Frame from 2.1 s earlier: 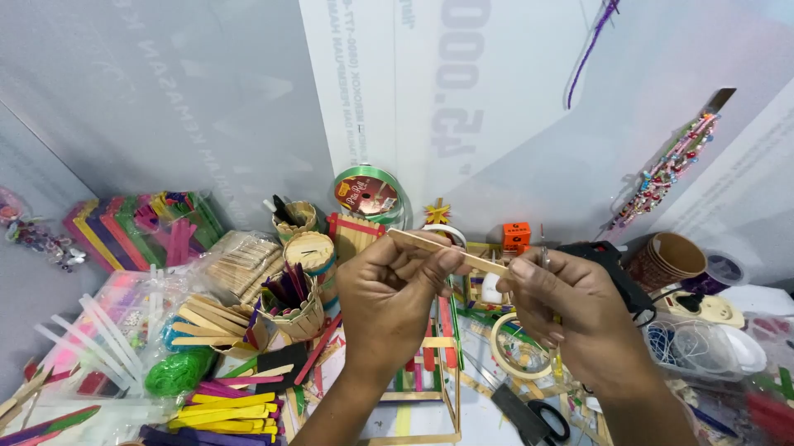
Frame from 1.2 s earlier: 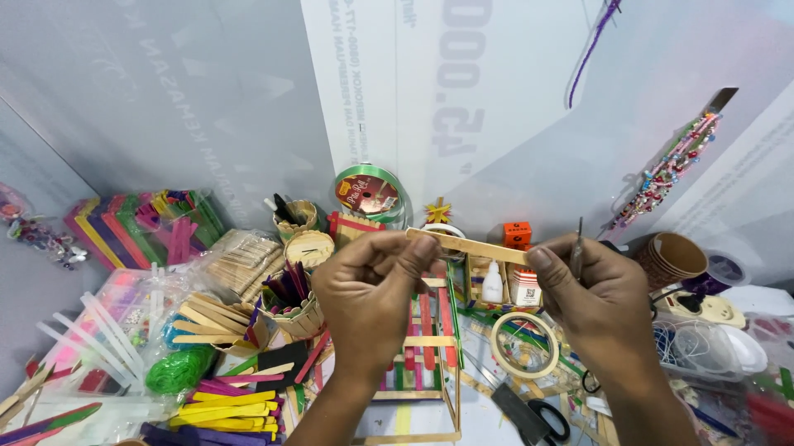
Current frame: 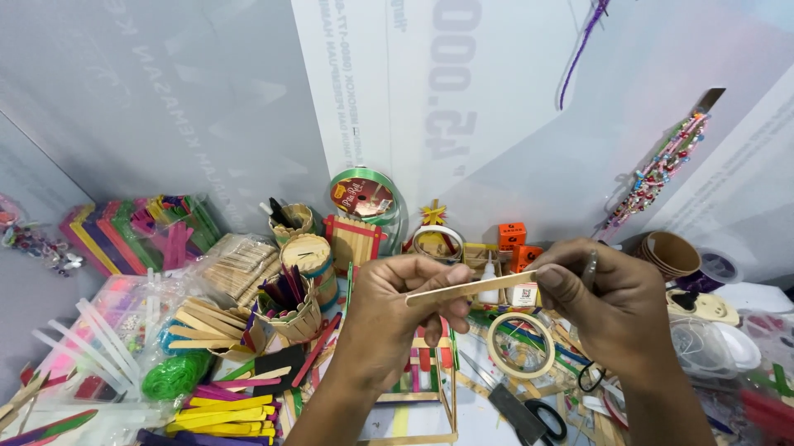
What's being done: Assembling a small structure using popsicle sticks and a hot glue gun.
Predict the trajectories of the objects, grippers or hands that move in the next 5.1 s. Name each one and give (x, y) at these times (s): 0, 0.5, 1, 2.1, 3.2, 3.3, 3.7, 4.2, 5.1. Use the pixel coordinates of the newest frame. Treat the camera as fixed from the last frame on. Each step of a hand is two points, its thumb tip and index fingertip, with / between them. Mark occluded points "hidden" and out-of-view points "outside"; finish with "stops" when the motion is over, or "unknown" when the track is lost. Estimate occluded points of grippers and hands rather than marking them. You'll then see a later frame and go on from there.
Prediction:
plain wooden popsicle stick: (475, 287) (465, 262) (444, 249) (479, 274) (488, 272) stops
slim utility knife: (589, 271) (577, 265) (578, 260) (594, 268) (512, 286) stops
left hand: (468, 272)/(465, 286) (465, 284)/(478, 277) (437, 248)/(450, 259) (471, 279)/(483, 293) (473, 274)/(483, 307) stops
right hand: (543, 275)/(536, 276) (531, 260)/(522, 263) (535, 255)/(520, 255) (527, 275)/(527, 285) (504, 296)/(497, 250) (502, 297)/(496, 251) (503, 298)/(494, 252) (502, 295)/(493, 255) (506, 295)/(496, 249)

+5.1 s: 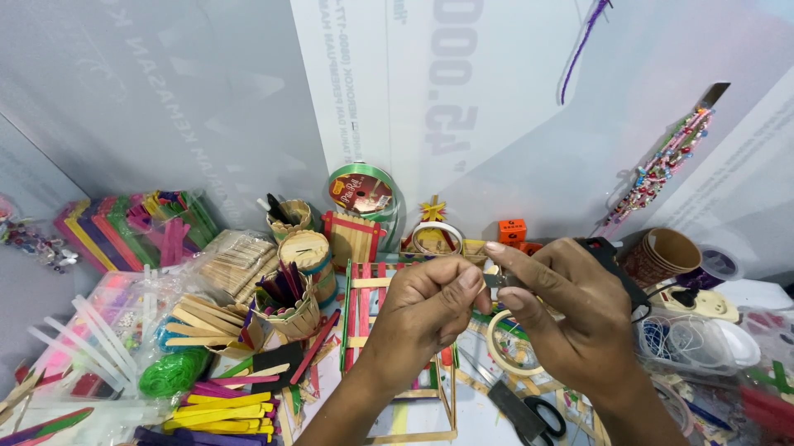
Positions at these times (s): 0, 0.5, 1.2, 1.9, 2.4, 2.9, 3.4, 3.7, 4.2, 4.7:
plain wooden popsicle stick: (490, 270) (490, 278) (502, 279) (493, 272) (491, 272) (453, 242) (446, 234) (487, 259) (496, 266) (498, 270)
slim utility knife: (512, 281) (549, 277) (601, 272) (595, 271) (603, 267) (590, 278) (530, 309) (525, 296) (526, 288) (533, 282)
left hand: (473, 272)/(483, 310) (479, 275)/(494, 311) (494, 284)/(490, 298) (488, 281)/(490, 285) (487, 279)/(483, 278) (437, 239)/(436, 238) (448, 246)/(454, 246) (478, 268)/(492, 258) (486, 278)/(500, 261) (487, 278)/(501, 262)
right hand: (507, 293)/(498, 246) (533, 271)/(517, 228) (541, 254)/(533, 276) (539, 252)/(525, 271) (544, 250)/(534, 256) (516, 267)/(520, 276) (470, 307)/(483, 313) (509, 308)/(514, 278) (495, 297)/(525, 280) (503, 291)/(537, 276)

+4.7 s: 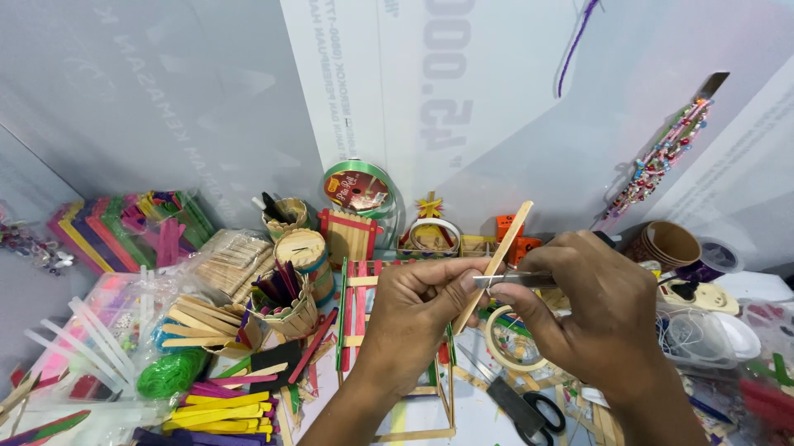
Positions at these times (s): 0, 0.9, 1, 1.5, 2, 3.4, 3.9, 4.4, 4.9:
plain wooden popsicle stick: (493, 266) (499, 274) (503, 282) (502, 280) (506, 286) (501, 302) (486, 256) (441, 245) (465, 267)
slim utility knife: (527, 279) (552, 262) (580, 251) (569, 260) (592, 249) (618, 277) (640, 261) (562, 304) (523, 301)
left hand: (481, 275)/(496, 258) (487, 283)/(500, 267) (491, 288)/(505, 271) (491, 286)/(506, 274) (497, 292)/(512, 279) (491, 300)/(507, 298) (396, 222)/(467, 256) (442, 249)/(452, 235) (464, 261)/(482, 245)
right hand: (497, 289)/(531, 272) (521, 269)/(554, 255) (546, 254)/(576, 246) (530, 269)/(562, 258) (557, 252)/(587, 245) (539, 268)/(538, 249) (567, 237)/(551, 238) (484, 307)/(487, 311) (509, 316)/(520, 298)

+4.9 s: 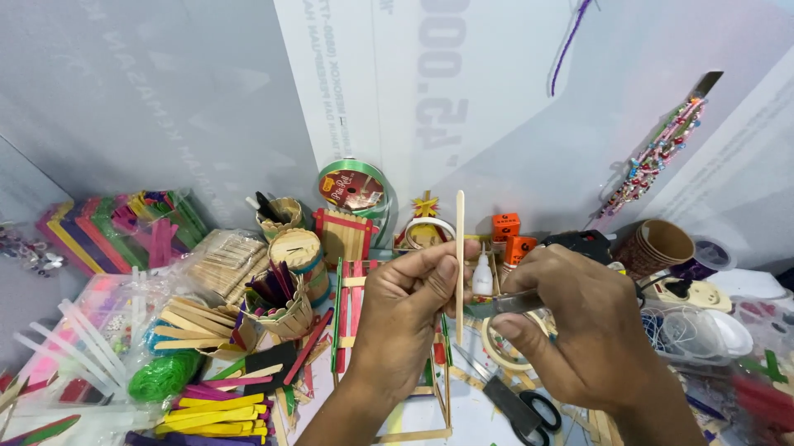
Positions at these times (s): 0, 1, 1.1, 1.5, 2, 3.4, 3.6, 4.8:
plain wooden popsicle stick: (460, 266) (479, 278) (480, 278) (482, 284) (485, 291) (492, 298) (492, 299) (502, 295)
slim utility knife: (519, 301) (520, 285) (522, 285) (526, 280) (538, 274) (542, 275) (544, 273) (575, 222)
left hand: (459, 260)/(477, 244) (478, 275)/(492, 253) (479, 276)/(493, 254) (483, 280)/(500, 261) (486, 285)/(497, 261) (491, 288)/(506, 266) (492, 288)/(508, 269) (497, 295)/(507, 280)
right hand: (505, 316)/(515, 297) (494, 291)/(515, 279) (494, 290)/(516, 278) (505, 285)/(524, 275) (515, 282)/(535, 270) (516, 285)/(532, 271) (518, 282)/(533, 269) (582, 218)/(559, 234)

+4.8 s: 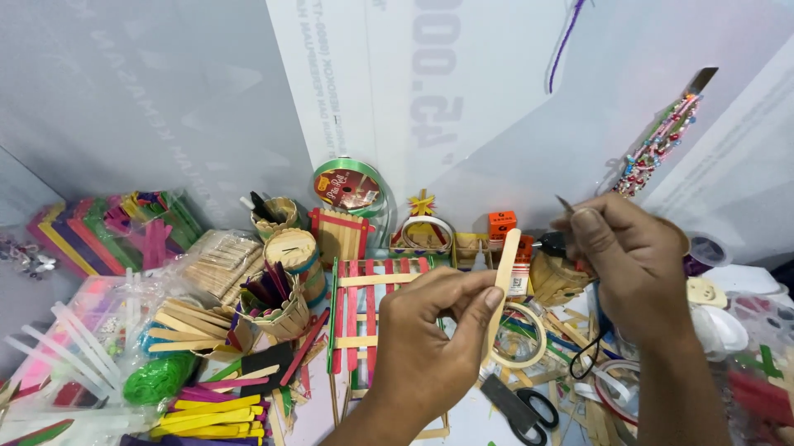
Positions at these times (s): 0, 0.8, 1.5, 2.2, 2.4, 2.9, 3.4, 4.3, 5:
plain wooden popsicle stick: (500, 292) (481, 286) (486, 297) (494, 305) (496, 310) (493, 307) (498, 280) (473, 265) (401, 269)
slim utility knife: (573, 218) (529, 277) (543, 269) (562, 263) (573, 256) (567, 256) (576, 228) (599, 247) (493, 225)
left hand: (495, 292)/(505, 277) (477, 277)/(490, 260) (487, 288)/(501, 267) (497, 294)/(512, 275) (499, 298)/(514, 277) (495, 296)/(511, 276) (491, 288)/(498, 268) (371, 226)/(380, 211) (291, 266)/(311, 278)
right hand: (580, 214)/(557, 231) (503, 287)/(509, 272) (518, 279)/(530, 260) (534, 272)/(544, 255) (544, 262)/(559, 252) (537, 262)/(550, 250) (586, 214)/(537, 243) (535, 230)/(522, 237) (441, 231)/(449, 245)

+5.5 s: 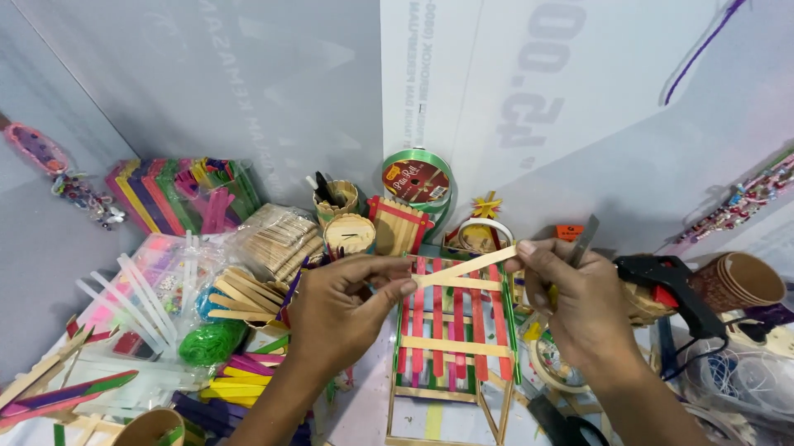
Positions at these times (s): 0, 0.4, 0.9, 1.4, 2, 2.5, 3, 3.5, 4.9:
plain wooden popsicle stick: (468, 266) (463, 266) (452, 265) (452, 273) (455, 274) (454, 275) (456, 276) (458, 276) (464, 301)
slim utility knife: (577, 250) (572, 261) (563, 259) (549, 264) (561, 263) (560, 266) (566, 265) (557, 265) (581, 302)
red and green popsicle stick lattice panel: (455, 321) (455, 321) (455, 321) (455, 321) (455, 321) (455, 321) (455, 321) (458, 322) (465, 349)
left hand: (414, 284)/(410, 260) (423, 293)/(412, 270) (405, 272)/(403, 248) (397, 272)/(402, 255) (392, 270)/(394, 255) (397, 274)/(398, 261) (396, 269)/(397, 256) (412, 265)/(408, 260) (409, 298)/(404, 290)
right hand: (524, 246)/(523, 255) (522, 250)/(518, 262) (510, 258)/(525, 288) (505, 269)/(520, 289) (516, 264)/(521, 271) (507, 268)/(514, 271) (515, 265)/(521, 273) (504, 269)/(513, 272) (521, 298)/(512, 279)

